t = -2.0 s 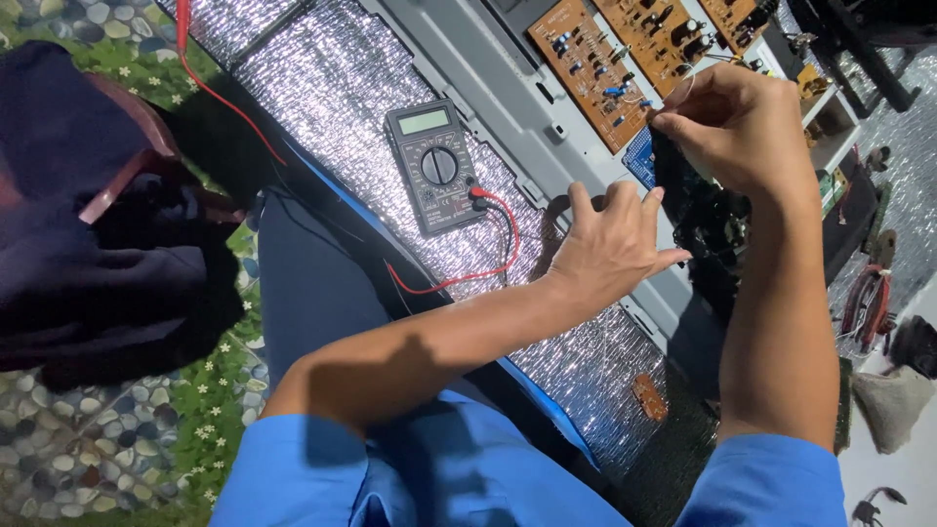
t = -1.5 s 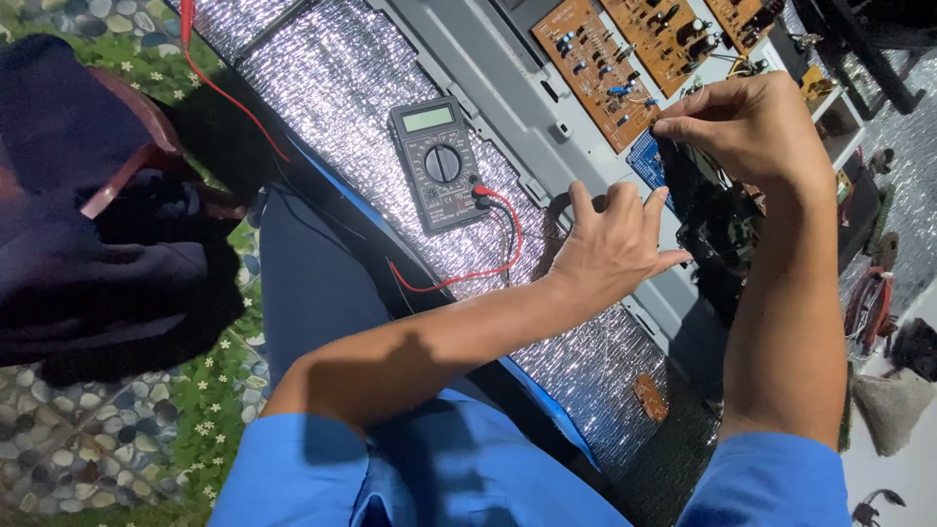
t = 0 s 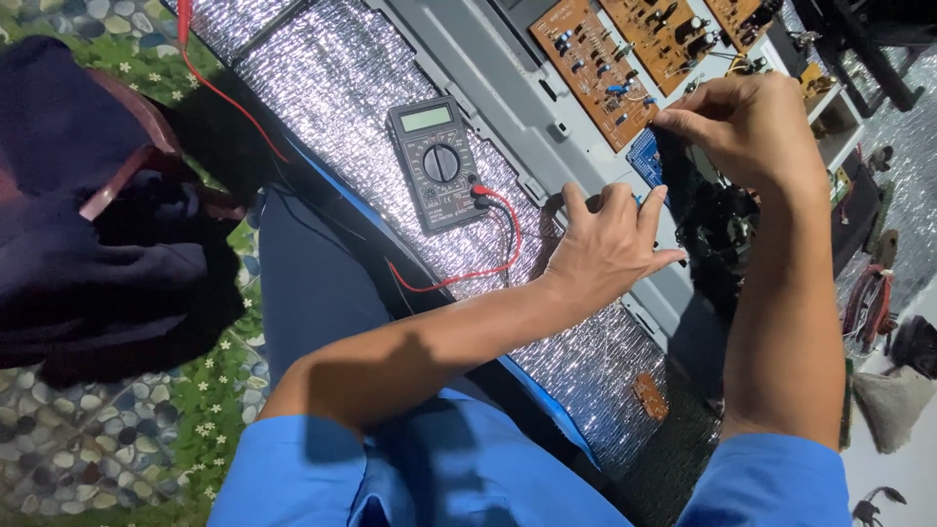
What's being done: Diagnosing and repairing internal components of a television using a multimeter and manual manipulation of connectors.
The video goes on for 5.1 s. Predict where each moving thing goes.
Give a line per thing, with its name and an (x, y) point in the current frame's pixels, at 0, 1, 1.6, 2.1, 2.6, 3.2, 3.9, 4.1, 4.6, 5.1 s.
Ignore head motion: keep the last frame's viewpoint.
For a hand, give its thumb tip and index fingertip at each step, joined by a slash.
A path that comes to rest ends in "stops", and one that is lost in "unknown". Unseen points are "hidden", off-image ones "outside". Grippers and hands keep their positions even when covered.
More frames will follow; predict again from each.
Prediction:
short thin wire piece: hidden hidden hidden hidden hidden hidden hidden (539, 261) (539, 261) (540, 239)
left hand: (683, 253)/(660, 183) (720, 525)/(677, 452) (363, 308)/(343, 328) (346, 287)/(256, 264) (345, 278)/(255, 259) (331, 266)/(248, 251) (324, 266)/(242, 250) (331, 267)/(247, 252) (328, 270)/(244, 253) (339, 271)/(254, 252)
right hand: (655, 121)/(668, 120) (652, 126)/(665, 119) (683, 165)/(706, 115) (669, 181)/(684, 152) (661, 153)/(673, 118) (609, 12)/outside (582, 343)/(593, 305) (596, 321)/(611, 296) (602, 360)/(614, 337) (562, 247)/(562, 220)

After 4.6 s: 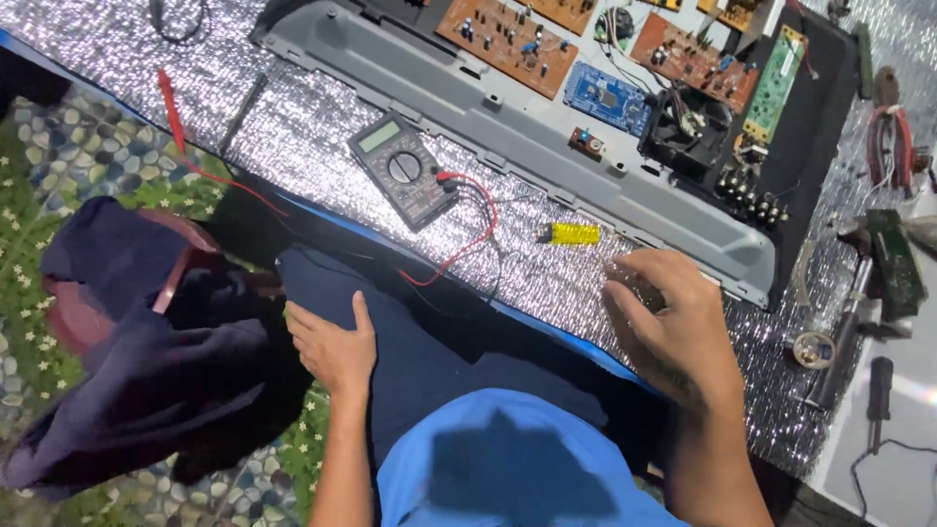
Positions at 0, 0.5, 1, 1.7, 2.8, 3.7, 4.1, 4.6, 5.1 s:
short thin wire piece: (518, 203) (516, 199) (540, 224) (583, 271) (539, 325) (544, 295) (519, 301) (541, 295) (522, 297)
left hand: (360, 297)/(289, 305) (368, 295)/(296, 301) (361, 300)/(294, 303) (438, 303)/(425, 263) (532, 334)/(525, 354) (522, 278)/(527, 313) (480, 236)/(490, 267) (486, 249)/(502, 281) (501, 260)/(502, 292)
right hand: (611, 285)/(613, 259) (538, 199)/(528, 175) (588, 184)/(594, 180) (582, 276)/(593, 255) (558, 331)/(546, 319) (575, 279)/(562, 256) (544, 310)/(535, 292) (576, 280)/(570, 275) (552, 314)/(539, 276)

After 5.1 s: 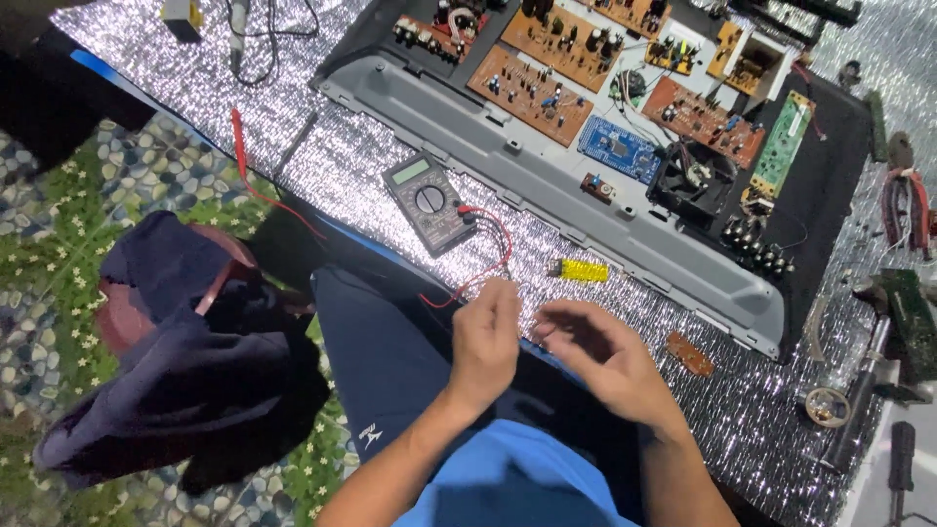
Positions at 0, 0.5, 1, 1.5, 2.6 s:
yellow lighter: (580, 269) (580, 269) (580, 269) (566, 278) (654, 340)
short thin wire piece: (524, 328) (545, 319) (534, 326) (529, 312) (591, 346)
left hand: (506, 291)/(506, 322) (527, 321)/(519, 346) (518, 329)/(510, 351) (505, 331)/(509, 348) (575, 354)/(563, 360)
right hand: (552, 346)/(542, 310) (565, 318)/(557, 315) (555, 324)/(548, 316) (564, 293)/(568, 271) (621, 335)/(619, 331)

